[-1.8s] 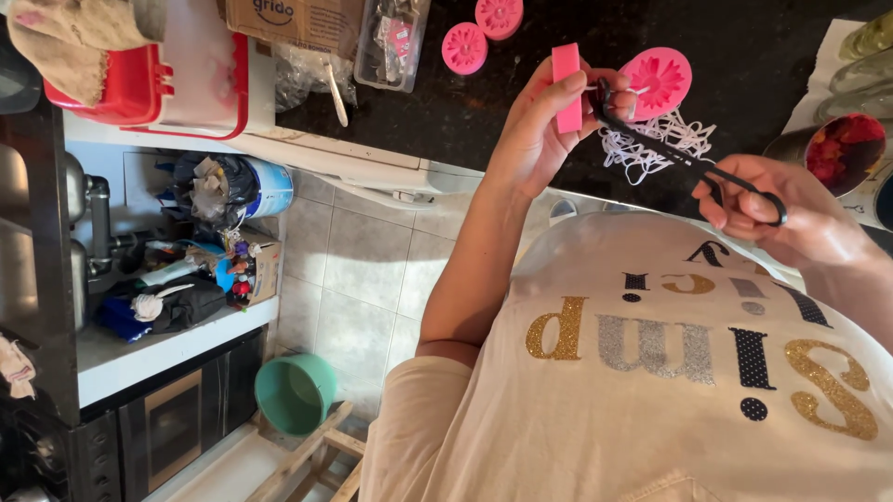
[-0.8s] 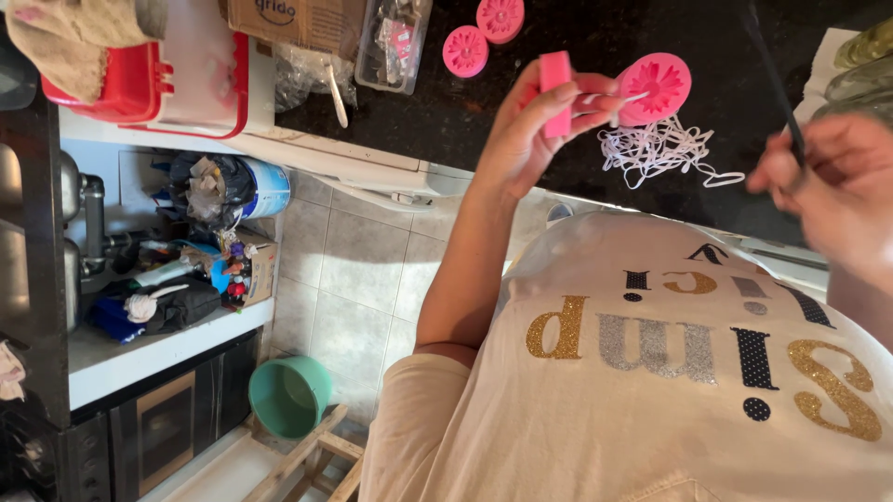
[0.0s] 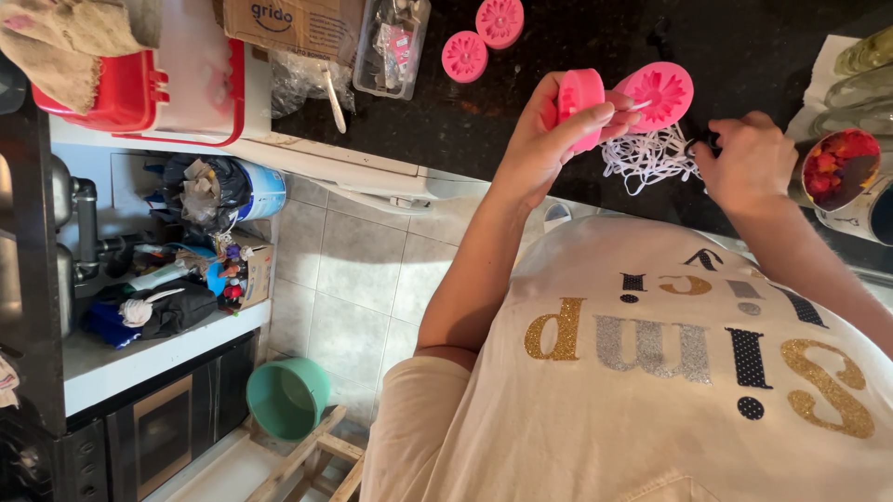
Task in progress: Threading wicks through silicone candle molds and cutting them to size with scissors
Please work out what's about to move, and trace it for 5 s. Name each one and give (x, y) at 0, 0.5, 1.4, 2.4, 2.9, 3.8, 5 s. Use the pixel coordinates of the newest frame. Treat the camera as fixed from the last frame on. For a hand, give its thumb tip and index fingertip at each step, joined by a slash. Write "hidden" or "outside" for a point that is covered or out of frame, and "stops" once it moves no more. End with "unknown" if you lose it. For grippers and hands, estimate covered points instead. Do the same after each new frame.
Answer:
pink silicone flower mold: (580, 109) (581, 115) outside outside outside stops
pink silicone flower mold: (465, 57) (465, 57) (476, 33) (453, 83) stops
pink silicone flower mold: (500, 21) (500, 21) (515, 2) (482, 19) stops
pink silicone flower mold: (657, 95) (657, 95) (657, 95) (657, 95) (657, 95) (652, 81) (669, 74)
left hand: (608, 110)/(598, 94) (630, 139)/(578, 97) (501, 44)/(442, 18) (478, 110)/(445, 95) (581, 63)/(586, 39) (676, 120)/(657, 49) (643, 71)/(651, 48)
right hand: (702, 147)/(713, 124) (604, 109)/(602, 74) (534, 30)/outside outside unknown

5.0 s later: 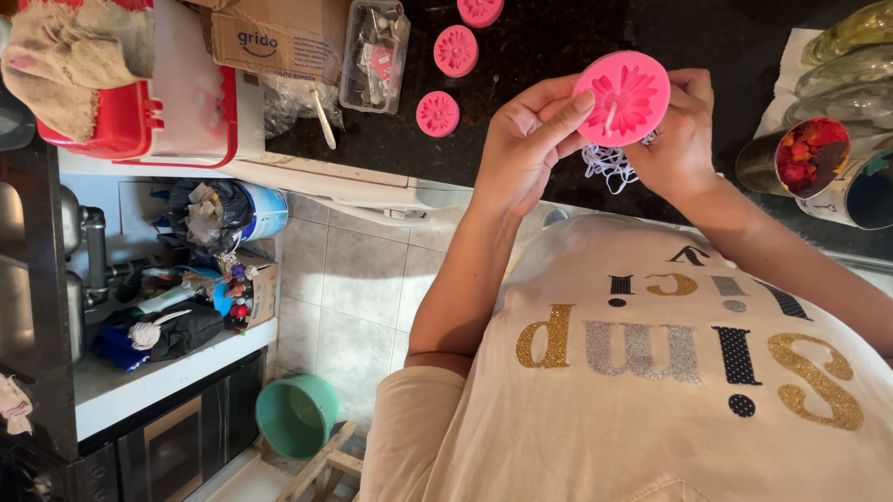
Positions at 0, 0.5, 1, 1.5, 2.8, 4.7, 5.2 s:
pink silicone flower mold: (621, 99) (625, 106) (635, 89) (637, 95) (631, 78) (562, 100) (582, 91)
left hand: (585, 103)/(594, 80) (616, 129)/(606, 88) (612, 110)/(611, 72) (625, 121)/(621, 78) (585, 93)/(600, 77) (564, 102)/(559, 72) (583, 87)/(580, 59)
right hand: (609, 115)/(631, 121) (603, 119)/(630, 113) (691, 72)/(698, 62) (638, 95)/(649, 93) (623, 97)/(627, 75) unknown

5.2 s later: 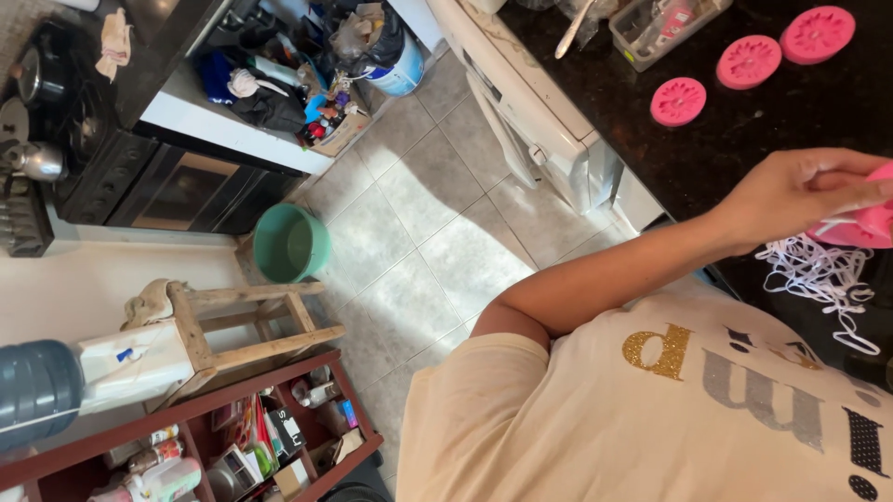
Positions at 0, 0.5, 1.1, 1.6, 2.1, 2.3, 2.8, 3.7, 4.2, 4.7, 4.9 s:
pink silicone flower mold: (879, 195) outside (864, 163) (852, 157) (832, 158) (831, 158) (837, 165) (835, 168) (801, 119) (715, 156) (718, 153)
left hand: (880, 193)/outside (868, 191)/(891, 157) (868, 190)/(888, 165) (858, 182)/(872, 155) (841, 152)/(852, 174) (840, 152)/(851, 173) (848, 157)/(858, 186) (844, 162)/(856, 185) (793, 151)/(829, 99) (712, 194)/(734, 114) (829, 176)/(831, 170)

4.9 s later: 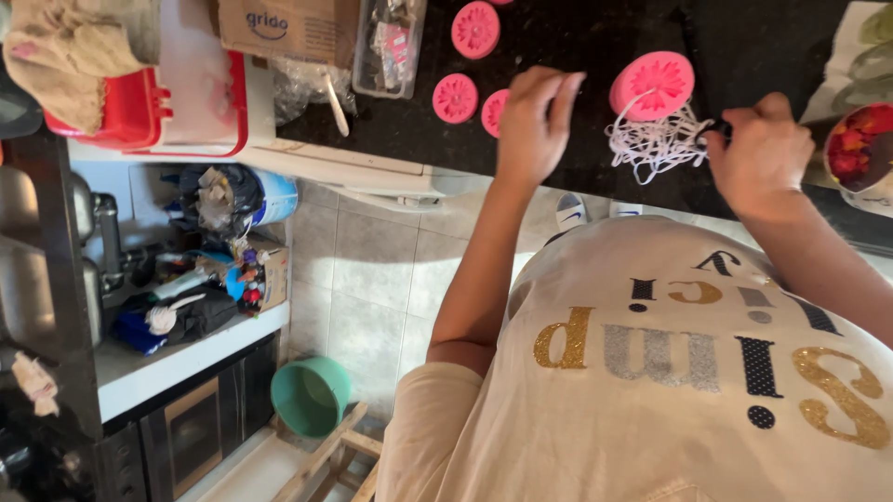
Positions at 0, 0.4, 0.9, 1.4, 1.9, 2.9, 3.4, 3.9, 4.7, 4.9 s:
black wick scissors: (707, 98) (721, 129) stops
pink silicone flower mold: (656, 85) (656, 95) (661, 94) (651, 97) (656, 99) (667, 102) (675, 108) (672, 89) (669, 98) (669, 99)
left hand: (579, 85)/(579, 76) (632, 91)/(641, 70) (625, 94)/(658, 70) (638, 89)/(640, 71) (641, 93)/(641, 71) (644, 104)/(642, 78) (653, 107)/(650, 83) (632, 91)/(644, 61) (637, 99)/(646, 74) (638, 101)/(647, 77)
right hand: (714, 137)/(729, 114) (689, 101)/(704, 53) (709, 80)/(705, 37) (701, 78)/(667, 52) (658, 98)/(664, 111) unknown

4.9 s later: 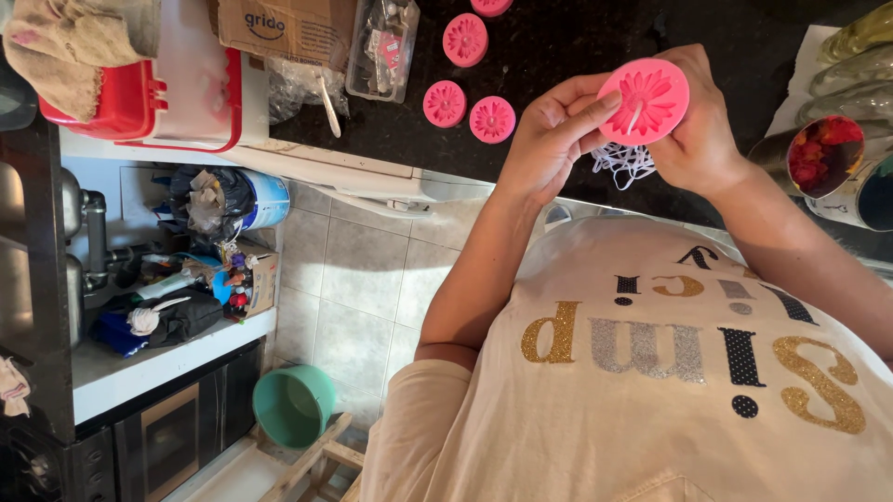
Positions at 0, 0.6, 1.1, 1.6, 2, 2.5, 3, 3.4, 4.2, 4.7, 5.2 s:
black wick scissors: (689, 138) (689, 138) (689, 138) (689, 138) (684, 127) (678, 115) (673, 105) (691, 81) (635, 181) (632, 177) (634, 168)
pink silicone flower mold: (643, 102) (646, 106) (636, 92) (640, 101) (624, 87) (622, 103) (540, 114) (543, 113) (538, 131) (543, 134) (547, 136)
left hand: (616, 103)/(624, 82) (620, 102)/(627, 79) (609, 98)/(616, 70) (615, 79)/(624, 62) (589, 71)/(613, 65) (654, 122)/(610, 44) (564, 104)/(563, 95) (556, 101)/(564, 94) (548, 108)/(561, 119) (545, 101)/(547, 108) (549, 102)/(555, 112)
right hand: (634, 102)/(636, 85) (633, 101)/(626, 91) (679, 68)/(675, 48) (650, 70)/(653, 63) (646, 123)/(650, 23) (634, 121)/(637, 38) (691, 145)/(702, 124) (696, 120)/(710, 110) (678, 215)/(663, 204) (675, 209)/(660, 201) (682, 201)/(659, 199)

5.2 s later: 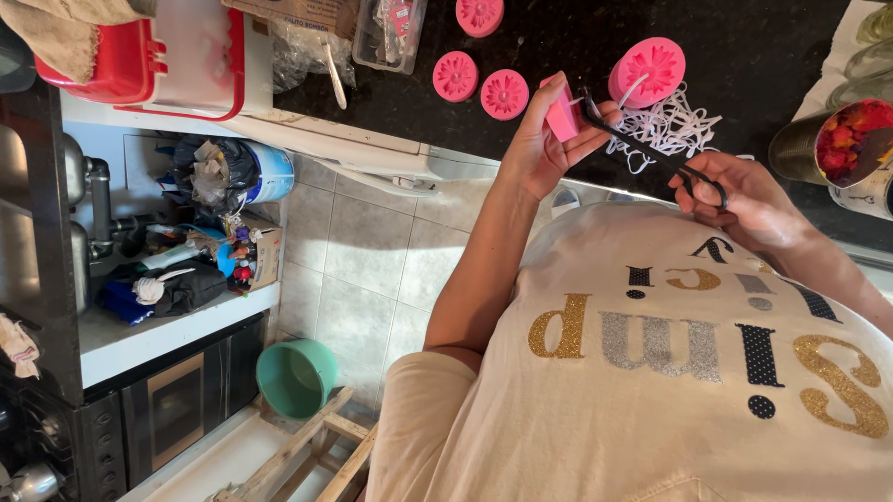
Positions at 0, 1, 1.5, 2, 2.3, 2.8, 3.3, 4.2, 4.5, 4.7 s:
black wick scissors: (649, 151) (714, 116) (709, 96) (703, 146) (703, 146) (703, 146) (703, 146) (703, 146) (703, 146) hidden
pink silicone flower mold: (561, 110) (560, 108) (565, 107) (571, 104) (571, 101) (528, 31) stops
pink silicone flower mold: (650, 71) (650, 71) (650, 71) (650, 71) (650, 71) (650, 71) (650, 71) (637, 78) (626, 70) (630, 66)
left hand: (564, 77)/(569, 88) (564, 82)/(590, 104) (588, 87)/(591, 104) (605, 103)/(587, 108) (605, 112)/(582, 100) (564, 136)/(555, 132) (601, 74)/(600, 61) (622, 81)/(632, 60) (632, 65)/(616, 48) (624, 59)/(630, 34)
right hand: (697, 187)/(673, 184) (727, 173)/(725, 163) (712, 138)/(736, 130) (697, 120)/(715, 110) (591, 94)/(595, 71) (537, 12)/(530, 5) unknown

